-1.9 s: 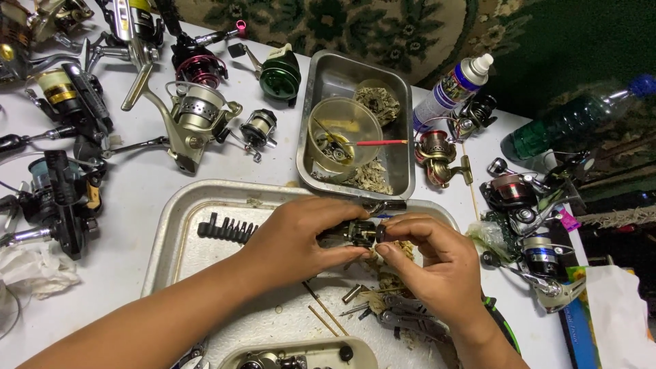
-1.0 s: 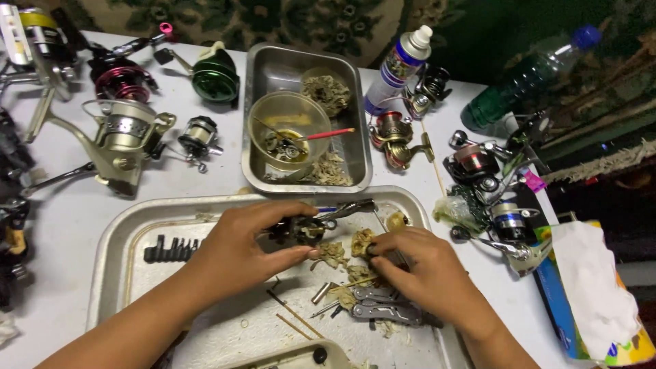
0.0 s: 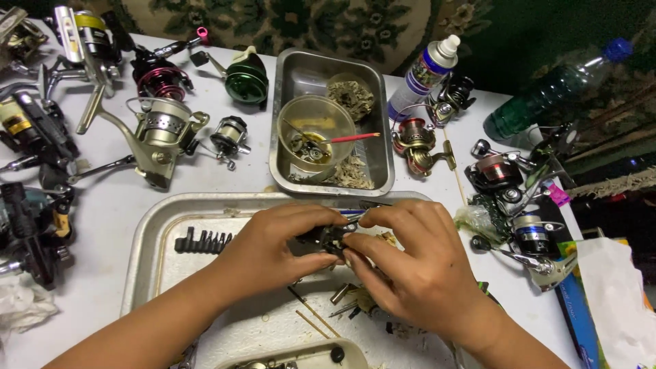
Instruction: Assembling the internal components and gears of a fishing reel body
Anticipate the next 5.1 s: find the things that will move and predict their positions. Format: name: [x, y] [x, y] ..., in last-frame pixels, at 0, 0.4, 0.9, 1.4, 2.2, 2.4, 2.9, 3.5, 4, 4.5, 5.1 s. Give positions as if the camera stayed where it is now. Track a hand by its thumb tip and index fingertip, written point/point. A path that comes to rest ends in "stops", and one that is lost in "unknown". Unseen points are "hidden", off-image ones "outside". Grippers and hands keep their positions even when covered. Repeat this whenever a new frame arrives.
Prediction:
thin wooden stick: [375, 286] [375, 286] [375, 286] [375, 286] [375, 286] [380, 285] [395, 282] [389, 262] [382, 239] [386, 244] [398, 252]
left hand: [339, 261]/[342, 222] [339, 264]/[343, 221] [336, 261]/[342, 218] [335, 261]/[343, 217] [334, 255]/[336, 209] [333, 255]/[336, 207] [333, 256]/[336, 208] [335, 271]/[343, 223] [334, 279]/[344, 233] stops
right hand: [348, 250]/[351, 237] [351, 242]/[347, 239] [369, 253]/[374, 232] [456, 249]/[441, 221] [414, 271]/[409, 263] [409, 279]/[406, 275] [424, 288]/[418, 283] [482, 223]/[478, 211] [431, 230]/[436, 220] [393, 249]/[393, 228] [401, 251]/[402, 230]

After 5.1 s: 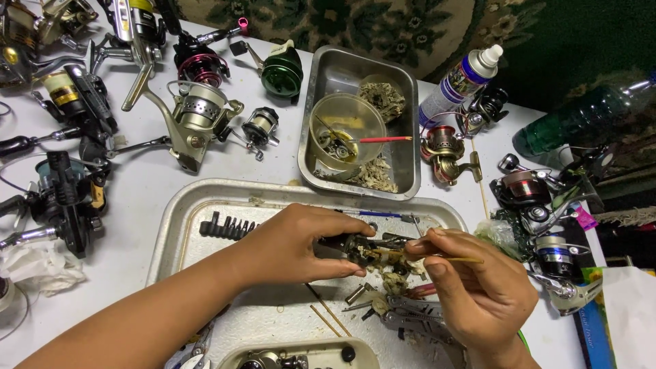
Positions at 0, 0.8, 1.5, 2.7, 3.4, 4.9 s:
black fishing reel body: [355, 248] [351, 246] [355, 240] [353, 238] [350, 234] [347, 229]
thin wooden stick: [428, 256] [420, 271] [388, 355] stops
red-handled paintbrush: [459, 278] [459, 278] [459, 278] [459, 278] [472, 261] [484, 238]
left hand: [357, 278]/[373, 233] [360, 277]/[374, 232] [357, 269]/[370, 226] [353, 263]/[367, 222] [351, 259]/[363, 218] [349, 257]/[358, 213]
right hand: [431, 256]/[433, 235] [419, 278]/[418, 257] [430, 324]/[420, 308] [482, 247]/[479, 240] [467, 264]/[460, 264] [461, 240]/[463, 235]

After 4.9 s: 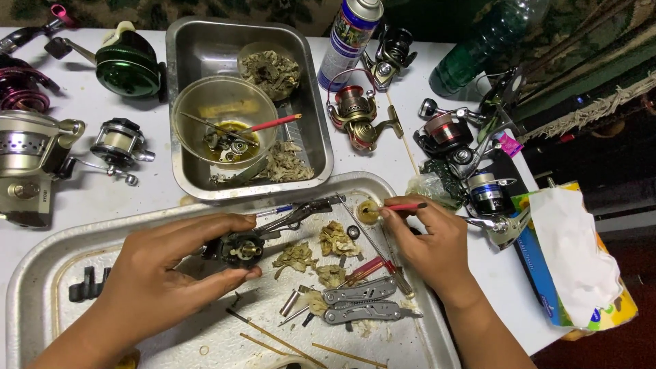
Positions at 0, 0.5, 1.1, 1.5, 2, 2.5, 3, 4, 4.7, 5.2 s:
red-handled paintbrush: [402, 207] [410, 207] [391, 261] [342, 241] [342, 237] [339, 269] [314, 323] [317, 327] [330, 305] [334, 284]
right hand: [382, 213]/[385, 207] [392, 212]/[394, 205] [355, 254]/[364, 238] [323, 247]/[327, 225] [318, 245]/[323, 232] [308, 268]/[315, 258] [277, 301]/[281, 299] [280, 312]/[278, 305] [289, 295]/[289, 289] [290, 277]/[295, 272]

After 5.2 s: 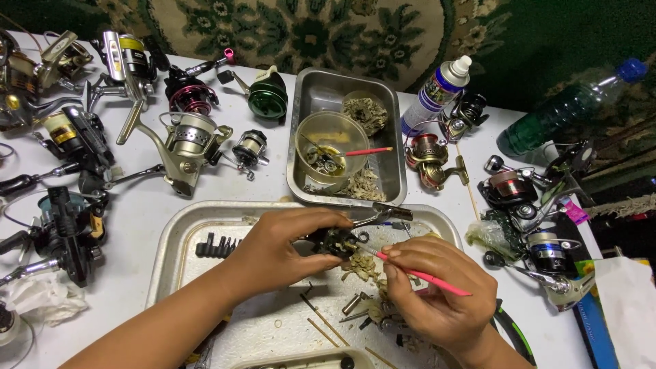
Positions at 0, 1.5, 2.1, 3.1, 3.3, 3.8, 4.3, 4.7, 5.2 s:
black fishing reel body: [336, 242] [331, 228] [332, 230] [334, 239] stops
small black bearing ring: hidden [419, 256] [419, 255] [355, 239] [356, 239] [353, 242] [346, 244] [346, 244] [338, 243]
red-handled paintbrush: [420, 275] [475, 271] [471, 303] stops
left hand: [343, 268]/[350, 225] [337, 257]/[341, 211] [338, 256]/[342, 212] [343, 265]/[349, 221] [342, 264]/[349, 221] [342, 266]/[349, 220] [341, 265]/[346, 220] [343, 267]/[348, 222] [339, 260]/[345, 220]
right hand: [387, 261]/[392, 257] [456, 282]/[452, 270] [419, 268]/[420, 252] [355, 254]/[355, 227] [358, 255]/[357, 226] [353, 254]/[352, 231] [348, 258]/[352, 235] [351, 259]/[352, 242] [346, 258]/[351, 242]

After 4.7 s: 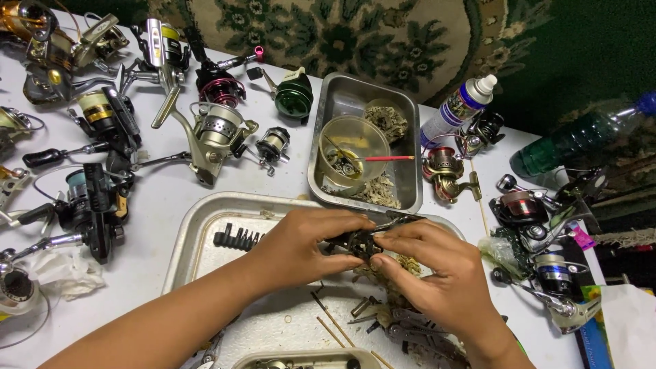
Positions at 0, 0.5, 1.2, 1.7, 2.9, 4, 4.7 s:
left hand: [361, 268]/[371, 224] [357, 261]/[368, 222] [358, 267]/[376, 226] [356, 264]/[373, 224] [360, 268]/[373, 228] [362, 262]/[372, 226] [362, 250]/[384, 216]
right hand: [373, 260]/[375, 243] [368, 259]/[374, 244] [371, 265]/[379, 247] [370, 265]/[376, 232] [374, 264]/[380, 243] [377, 251]/[381, 201] [382, 248]/[384, 211]

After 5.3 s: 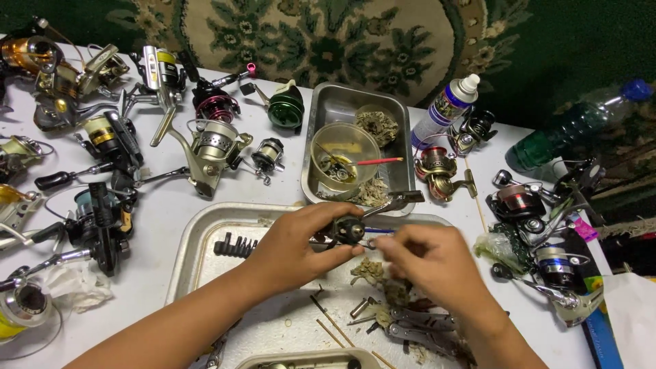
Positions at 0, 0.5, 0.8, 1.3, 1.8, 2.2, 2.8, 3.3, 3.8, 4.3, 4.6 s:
black fishing reel body: [346, 230] [350, 242] [354, 243] [342, 234] [335, 247] [335, 254] [331, 248] [331, 244] [329, 244] stops
small black bearing ring: [355, 231] [365, 245] [383, 247] [392, 244] [371, 251] [366, 253] [360, 243] [360, 240] [359, 240] [358, 236] [356, 234]
red-handled paintbrush: hidden hidden hidden hidden hidden hidden [459, 280] [458, 281] [460, 277] [492, 262] [501, 252]
left hand: [360, 253]/[362, 214] [355, 257]/[357, 223] [356, 257]/[357, 222] [358, 254]/[349, 220] [363, 265]/[362, 233] [361, 270]/[369, 240] [355, 257]/[360, 231] [357, 255]/[359, 229] [355, 258]/[360, 228] [356, 252]/[359, 226] [353, 251]/[357, 223]
right hand: [378, 244]/[383, 262] [364, 256]/[367, 234] [379, 263]/[381, 242] [402, 252]/[395, 233] [382, 256]/[386, 244] [375, 258]/[385, 243] [466, 298]/[463, 293] [463, 288]/[470, 287] [463, 285]/[466, 287] [489, 258]/[488, 236] [511, 262]/[494, 244]

